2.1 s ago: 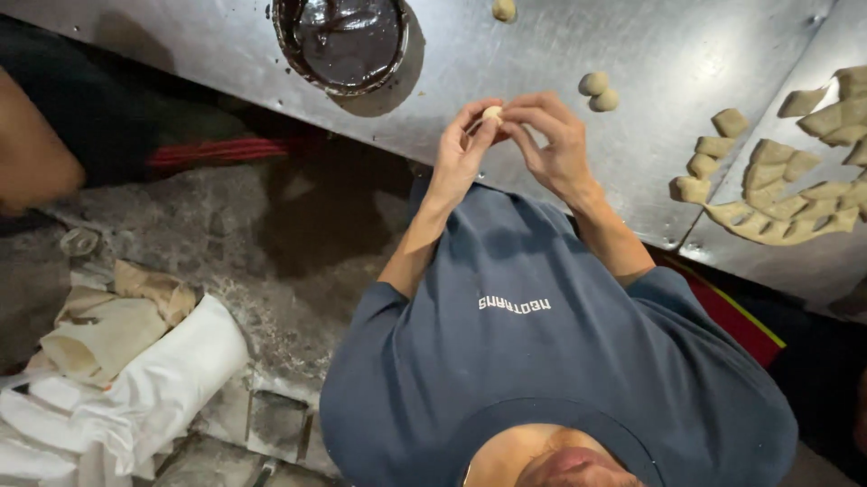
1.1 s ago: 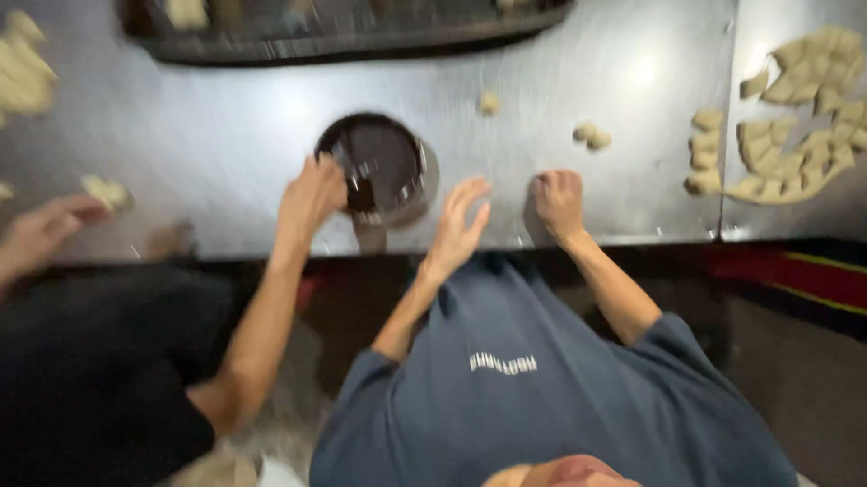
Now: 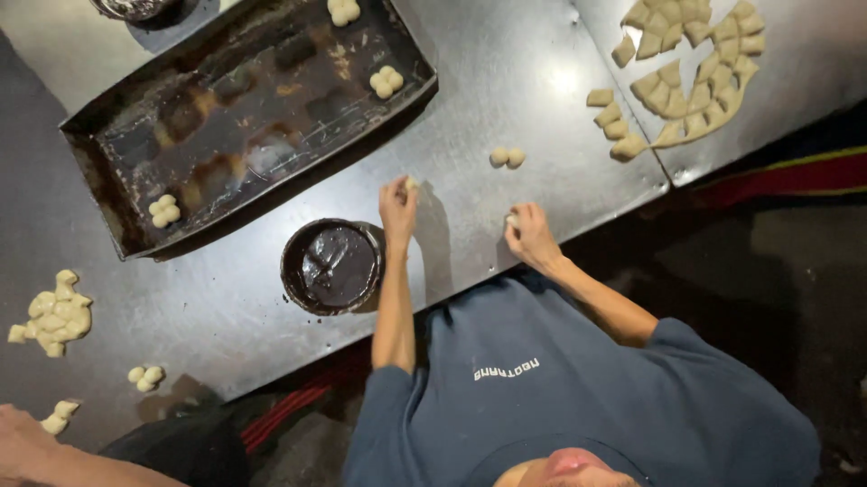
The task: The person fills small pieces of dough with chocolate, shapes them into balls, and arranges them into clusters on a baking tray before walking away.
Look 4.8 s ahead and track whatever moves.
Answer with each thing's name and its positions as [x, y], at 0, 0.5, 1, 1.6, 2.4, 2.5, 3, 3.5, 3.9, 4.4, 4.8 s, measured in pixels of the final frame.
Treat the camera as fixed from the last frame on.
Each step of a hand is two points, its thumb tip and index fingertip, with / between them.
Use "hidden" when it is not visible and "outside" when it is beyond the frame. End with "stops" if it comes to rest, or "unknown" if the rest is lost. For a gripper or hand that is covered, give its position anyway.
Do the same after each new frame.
small dough ball: [513, 221] [506, 186] stops
small dough ball: [409, 185] [429, 214] [360, 288] [322, 303] [375, 271] [380, 262] [364, 276] [329, 299] [391, 249] hidden hidden
left hand: [415, 188]/[409, 176] [427, 221]/[428, 208] [370, 284]/[367, 281] [339, 321]/[333, 311] [351, 270]/[354, 235] [359, 269]/[355, 230] [394, 279]/[381, 261] [359, 284]/[357, 272] [388, 279]/[372, 262] [396, 279]/[388, 265] [388, 271]/[383, 258]
right hand: [509, 222]/[513, 209] [449, 210]/[444, 191] [373, 266]/[366, 269] [338, 284]/[332, 285] [412, 268]/[399, 242] [423, 256]/[406, 238] [399, 250]/[394, 245] [359, 283]/[355, 275] [423, 246]/[413, 240] [445, 264]/[441, 255] [468, 235]/[467, 229]

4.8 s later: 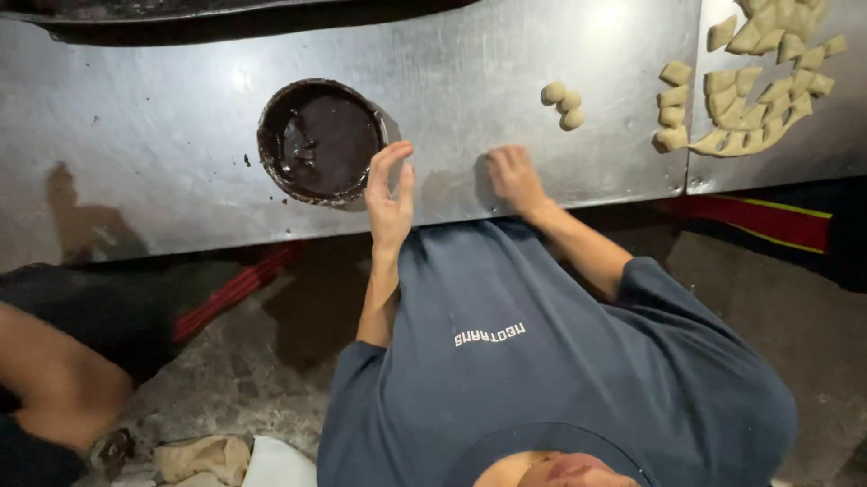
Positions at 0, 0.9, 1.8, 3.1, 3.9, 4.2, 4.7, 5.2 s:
small dough ball: [572, 119] [572, 119] [581, 114] hidden outside stops
small dough ball: hidden [575, 91] [594, 105] hidden outside stops
small dough ball: [553, 93] [553, 93] [566, 98] hidden outside stops
small dough ball: [569, 101] [569, 101] [582, 102] hidden outside stops
small dough piece: [664, 139] [664, 139] [664, 139] [664, 139] [664, 139] [633, 108] [503, 133] hidden
small dough piece: [677, 138] [677, 138] [677, 138] [677, 138] [677, 138] [660, 131] [628, 118] [612, 111]
left hand: [412, 164]/[410, 147] [542, 104]/[541, 77] [545, 112]/[562, 83] outside [612, 69]/[633, 48] [622, 116]/[649, 99] [485, 126]/[482, 124] [518, 134]/[514, 114]
right hand: [491, 151]/[493, 143] [582, 120]/[596, 102] [561, 115]/[574, 82] [577, 134]/[590, 116] [622, 150]/[640, 136] [655, 122]/[678, 91] [630, 121]/[649, 116] [564, 111]/[569, 108]

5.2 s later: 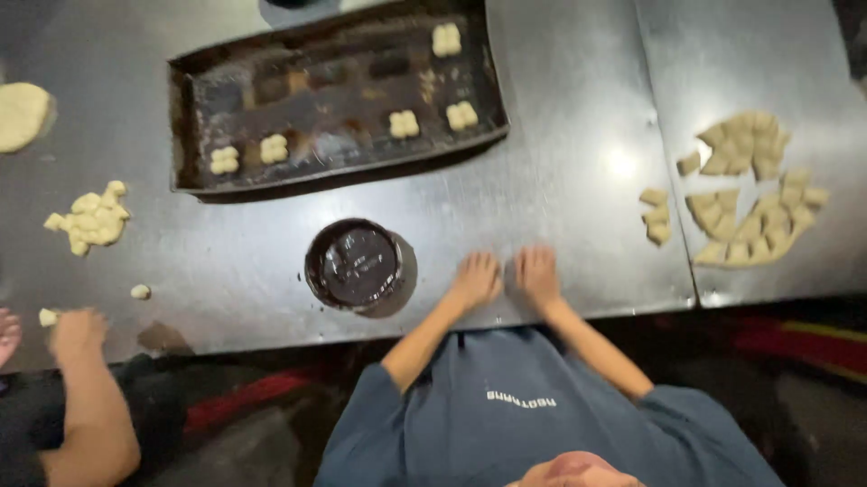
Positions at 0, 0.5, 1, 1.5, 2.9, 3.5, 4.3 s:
small dough piece: [565, 253] [541, 250] [518, 247] [540, 217] [540, 217] [540, 217] [526, 208]
small dough piece: [656, 216] [656, 216] [656, 216] [650, 231] hidden hidden [433, 243]
small dough piece: [658, 233] [658, 233] [658, 233] [658, 247] hidden [545, 243] [479, 211]
left hand: [496, 279]/[492, 264] [462, 250]/[455, 241] [417, 240]/[417, 235] [595, 253]/[620, 239] [479, 268]/[471, 259] [425, 237]/[421, 232] [529, 215]/[530, 206]
right hand: [523, 259]/[527, 257] [523, 253]/[525, 247] [513, 249]/[522, 240] [617, 256]/[636, 248] [553, 252]/[560, 252] [531, 237]/[539, 230] [545, 231]/[543, 222]

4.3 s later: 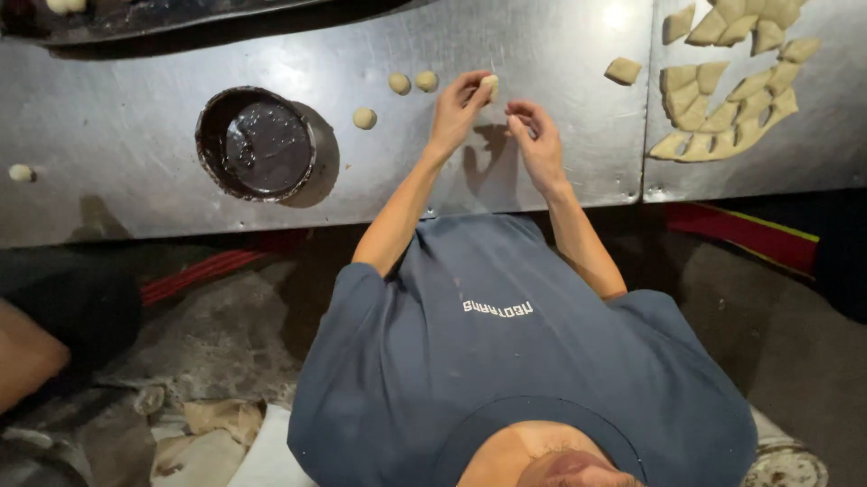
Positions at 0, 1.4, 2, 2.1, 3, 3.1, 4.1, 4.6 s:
small dough piece: [489, 87] [252, 217] [343, 197] [364, 187] [441, 144] [450, 159] [460, 159] [464, 159]
small dough piece: [427, 81] [427, 81] [427, 81] [427, 81] [427, 81] [427, 81] [418, 101] [413, 111]
left hand: [490, 92]/[492, 79] [267, 222]/[259, 205] [333, 199]/[329, 149] [375, 198]/[359, 148] [414, 188]/[400, 158] [409, 183]/[398, 154] [481, 73]/[488, 47] [416, 110]/[412, 96]
right hand: [512, 120]/[509, 107] [285, 186]/[279, 188] [391, 187]/[370, 174] [399, 181]/[386, 170] [457, 154]/[453, 148] [468, 170]/[464, 165] [497, 135]/[500, 120] [472, 158]/[478, 141]

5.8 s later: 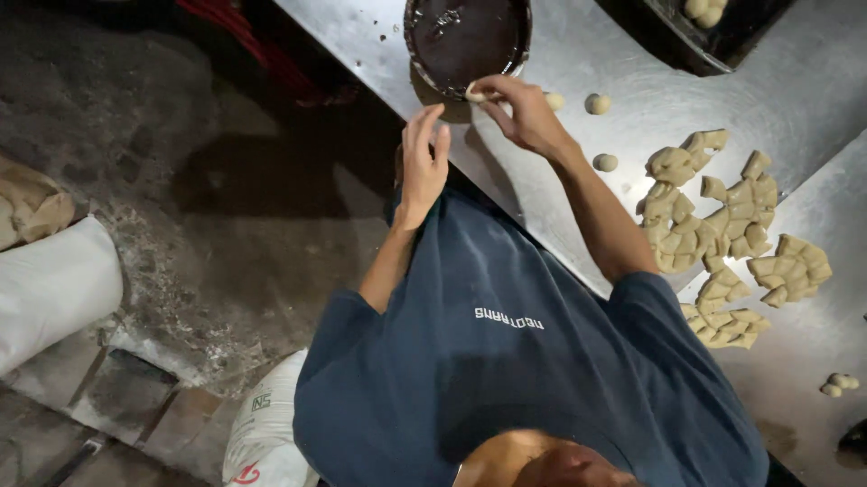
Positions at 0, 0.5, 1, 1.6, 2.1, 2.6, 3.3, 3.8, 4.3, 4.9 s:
small dough piece: [597, 104] [597, 104] [597, 104] [597, 104] [597, 104] [597, 104] [597, 104] [601, 162] [590, 171] [497, 140]
small dough piece: [606, 162] [606, 162] [606, 162] [606, 162] [606, 162] [606, 162] [606, 162] [664, 244] [659, 237] [651, 225]
small dough piece: [475, 93] [491, 116] [537, 154] [556, 181] [543, 170] hidden hidden [621, 205] stops
left hand: [447, 128]/[445, 109] [458, 120]/[463, 100] [512, 127]/[530, 109] [540, 183]/[561, 164] [532, 180]/[545, 158] [529, 175]/[541, 158] [544, 193]/[557, 182] [586, 171]/[618, 172] [593, 174]/[597, 166] [475, 160]/[477, 149]
right hand: [484, 104]/[476, 87] [499, 114]/[493, 107] [540, 178]/[555, 155] [562, 192]/[571, 181] [546, 175]/[557, 164] [547, 183]/[552, 177] [544, 195]/[555, 187] [609, 234]/[629, 226] [620, 204]/[625, 183] [515, 152]/[510, 139]

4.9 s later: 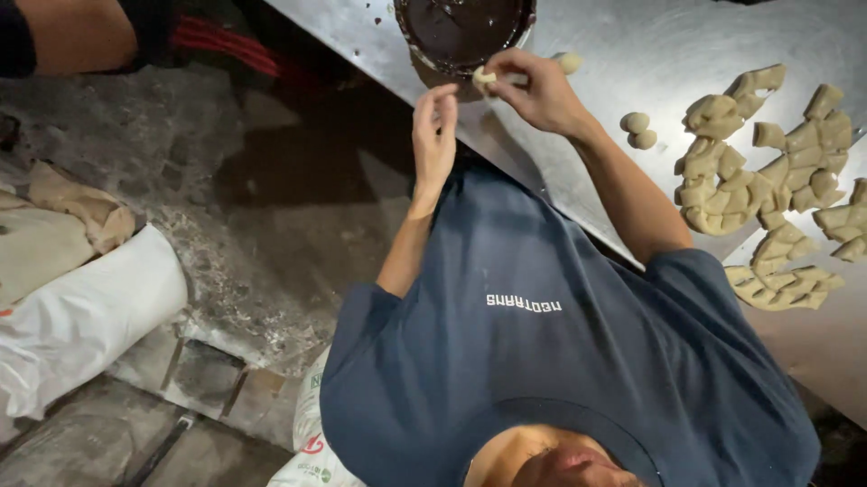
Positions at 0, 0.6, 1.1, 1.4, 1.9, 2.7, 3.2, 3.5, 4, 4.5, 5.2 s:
small dough piece: [484, 80] [483, 85] [524, 96] [565, 129] [525, 145] [544, 117] [555, 102] [556, 109] hidden hidden [682, 187]
small dough piece: [568, 62] [568, 62] [568, 62] [568, 62] [568, 62] [568, 62] [568, 62] [568, 62] [568, 62] [568, 62] [582, 105]
left hand: [456, 102]/[458, 91] [441, 93]/[433, 66] [494, 72]/[513, 43] [544, 137]/[571, 96] [520, 155]/[531, 131] [482, 135]/[486, 121] [522, 143]/[532, 111] [516, 126]/[520, 104] [517, 120]/[518, 102] [538, 83]/[543, 62] [594, 115]/[618, 102]
right hand: [495, 85]/[489, 71] [489, 82]/[485, 76] [549, 116]/[549, 92] [565, 161]/[573, 141] [538, 164]/[542, 148] [490, 146]/[495, 129] [549, 130]/[554, 115] [560, 113]/[567, 99] [524, 107]/[528, 96] [550, 140]/[556, 123] [671, 180]/[698, 182]

